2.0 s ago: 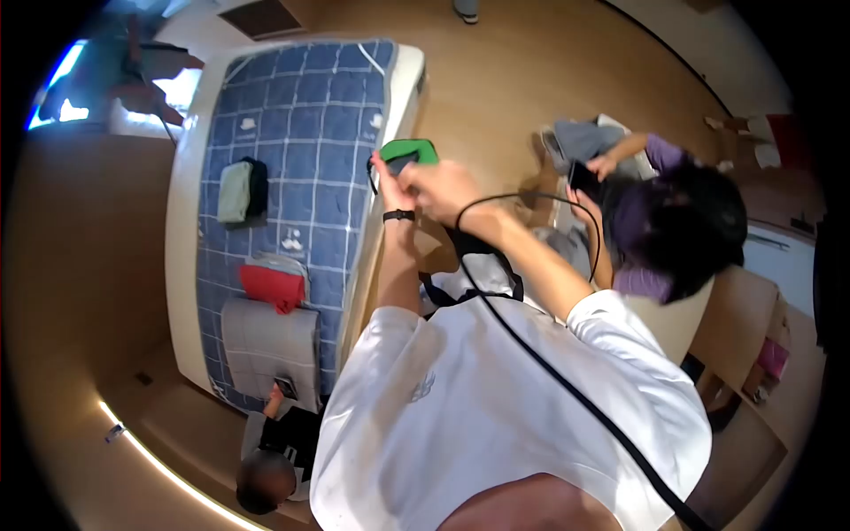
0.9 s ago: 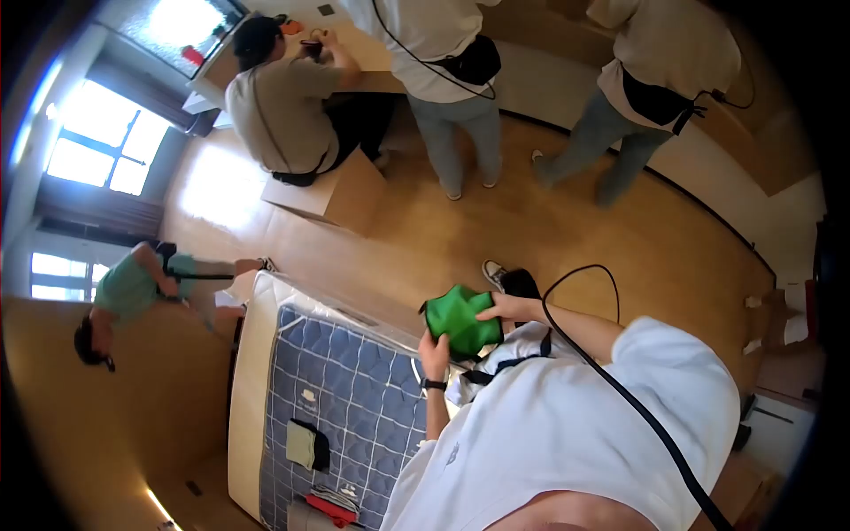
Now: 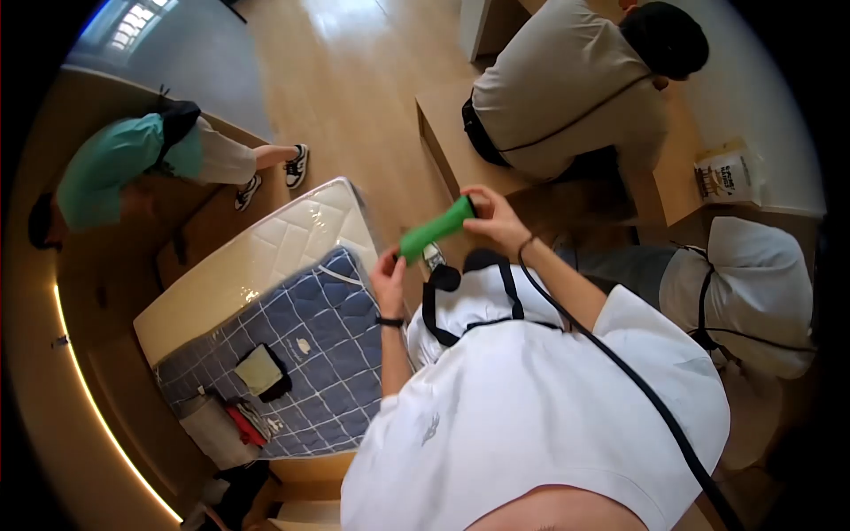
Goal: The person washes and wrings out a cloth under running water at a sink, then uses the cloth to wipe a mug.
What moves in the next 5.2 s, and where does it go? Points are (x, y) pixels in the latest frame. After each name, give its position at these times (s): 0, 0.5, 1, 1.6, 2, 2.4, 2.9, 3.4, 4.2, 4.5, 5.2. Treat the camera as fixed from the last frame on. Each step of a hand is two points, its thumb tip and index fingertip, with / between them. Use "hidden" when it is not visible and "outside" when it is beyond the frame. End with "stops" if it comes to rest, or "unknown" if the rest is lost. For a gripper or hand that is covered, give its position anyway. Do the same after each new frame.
green and black cloth: (437, 230) (365, 56) outside outside outside outside outside outside stops
left hand: (402, 259)/(398, 248) (334, 67)/(333, 66) outside outside outside outside outside outside stops
right hand: (467, 227)/(464, 200) (397, 43)/(395, 39) outside outside outside outside outside outside outside outside outside

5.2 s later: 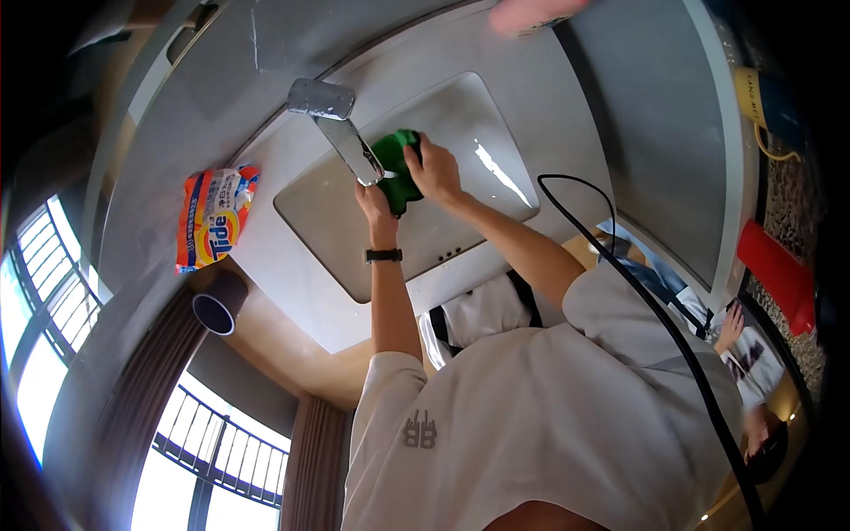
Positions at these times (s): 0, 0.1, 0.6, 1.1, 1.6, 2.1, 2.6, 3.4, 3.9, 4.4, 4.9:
green and black cloth: (397, 167) (391, 163) (407, 205) (396, 163) (396, 196) (387, 182) (395, 193) (401, 197) (386, 166) (423, 183) (394, 186)
left hand: (366, 170)/(374, 164) (377, 169)/(386, 162) (377, 188)/(396, 184) (368, 184)/(384, 171) (370, 186)/(389, 188) (343, 181)/(369, 174) (395, 178)/(399, 163) (378, 204)/(372, 186) (382, 192)/(375, 182) (397, 151)/(407, 150) (369, 182)/(390, 171)
right hand: (403, 149)/(413, 145) (391, 174)/(402, 169) (389, 167)/(399, 180) (380, 190)/(383, 181) (405, 182)/(400, 160) (389, 218)/(388, 179) (393, 176)/(392, 166) (424, 153)/(408, 169) (364, 140)/(354, 124) (426, 165)/(429, 159) (378, 226)/(392, 205)

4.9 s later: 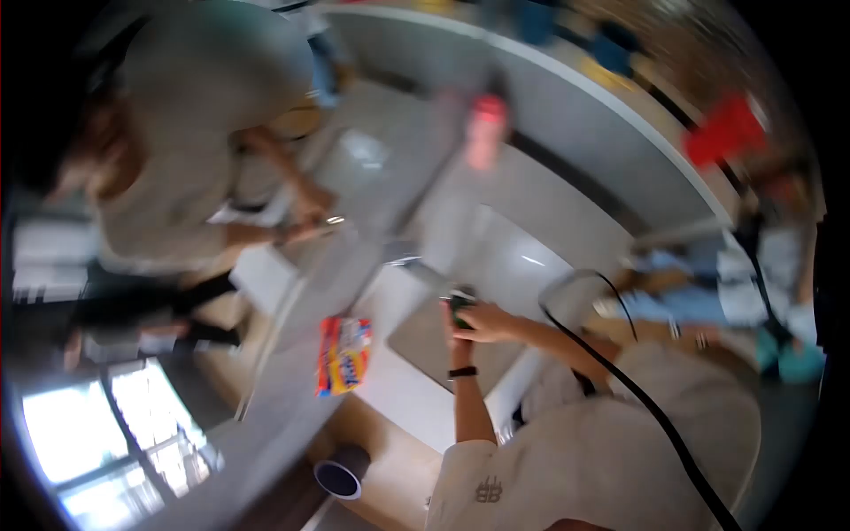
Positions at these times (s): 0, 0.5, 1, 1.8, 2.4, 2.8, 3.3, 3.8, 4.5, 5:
green and black cloth: (461, 309) (459, 321) (474, 353) (470, 383) (485, 317) (449, 319) (476, 327) (449, 304) (454, 304) (442, 306)
left hand: (444, 313)/(457, 302) (446, 312)/(450, 310) (455, 344)/(460, 344) (469, 368)/(472, 367) (463, 316)/(465, 313) (425, 319)/(433, 314) (447, 313)/(455, 305) (426, 300)/(437, 296) (441, 306)/(457, 303) (435, 303)/(439, 300)
right hand: (457, 337)/(463, 322) (505, 240)/(494, 228) (656, 335)/(640, 209) unknown

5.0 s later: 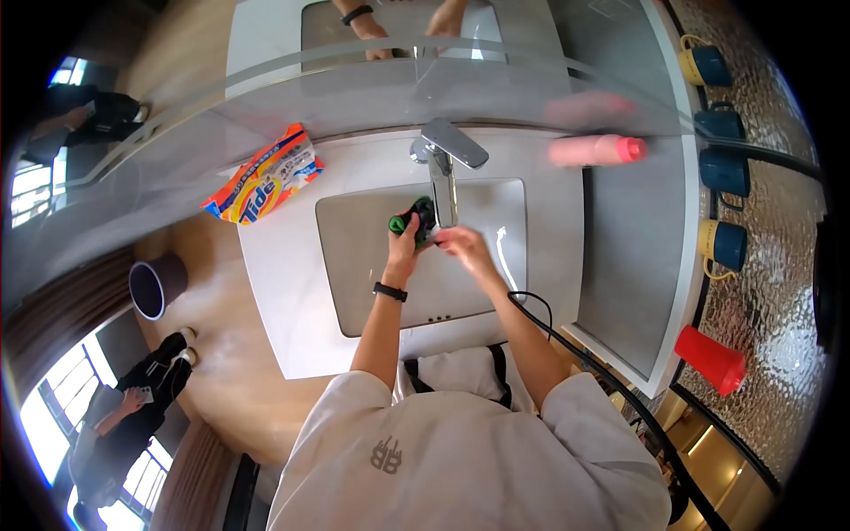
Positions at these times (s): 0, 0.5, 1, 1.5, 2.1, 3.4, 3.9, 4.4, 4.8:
green and black cloth: (416, 220) (417, 245) (412, 213) (397, 240) (411, 240) (441, 230) (432, 249) (427, 277) (430, 273)
left hand: (414, 212)/(416, 212) (399, 230)/(396, 217) (402, 196)/(412, 210) (427, 244)/(414, 243) (386, 233)/(391, 227) (439, 221)/(444, 215) (431, 251)/(438, 235) (406, 267)/(420, 271) (359, 274)/(369, 267)
right hand: (449, 246)/(441, 230) (422, 237)/(407, 233) (420, 216)/(430, 217) (410, 236)/(416, 245) (440, 231)/(442, 221) (506, 196)/(506, 164) (467, 260)/(468, 246) (433, 291)/(438, 280) (498, 263)/(497, 251)

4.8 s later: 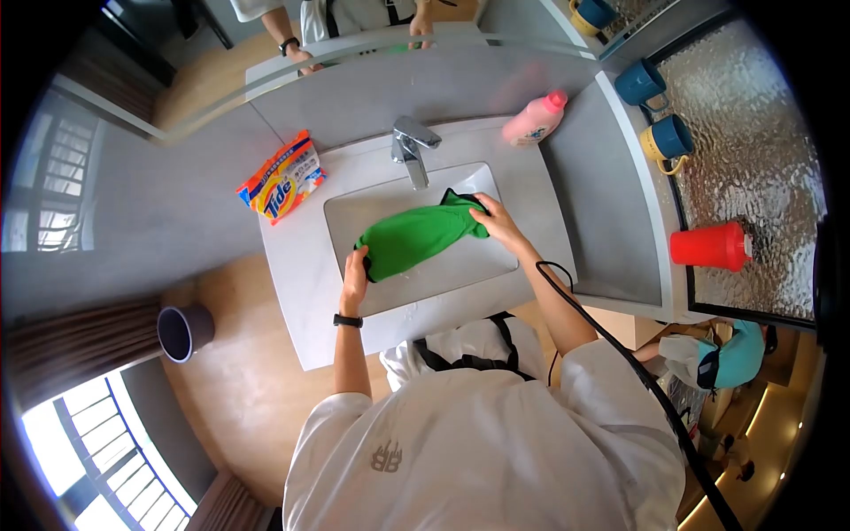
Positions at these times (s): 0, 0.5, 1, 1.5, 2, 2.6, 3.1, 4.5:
green and black cloth: (418, 235) (452, 231) (442, 226) (424, 254) (437, 239) (421, 256) (431, 241) (428, 240)
left hand: (361, 250)/(370, 247) (401, 275)/(384, 254) (421, 241)/(415, 232) (417, 263)/(427, 243) (435, 245)/(420, 216) (424, 273)/(416, 231) (429, 258)/(428, 220) (436, 229)/(429, 235)
right hand: (469, 209)/(468, 203) (453, 213)/(448, 208) (467, 205)/(463, 200) (429, 286)/(437, 230) (438, 256)/(433, 253) (431, 276)/(417, 243) (433, 262)/(424, 250) (425, 263)/(419, 266)

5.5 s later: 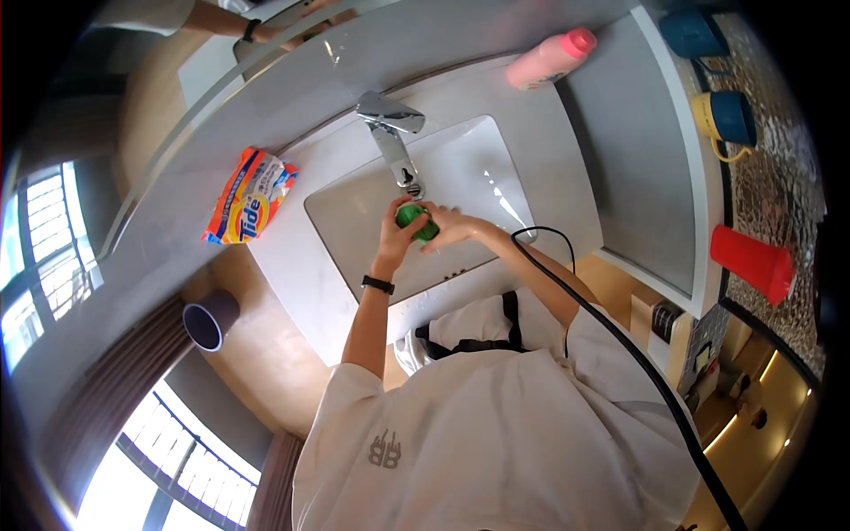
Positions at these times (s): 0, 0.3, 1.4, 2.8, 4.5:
green and black cloth: (417, 222) (400, 197) (391, 205) (393, 195) (414, 209)
left hand: (421, 212)/(410, 198) (402, 191)/(394, 186) (352, 208)/(351, 195) (364, 207)/(356, 203) (390, 181)/(407, 190)
right hand: (429, 239)/(427, 198) (414, 131)/(408, 122) (440, 179)/(442, 172) (429, 196)/(420, 168) (404, 174)/(409, 180)

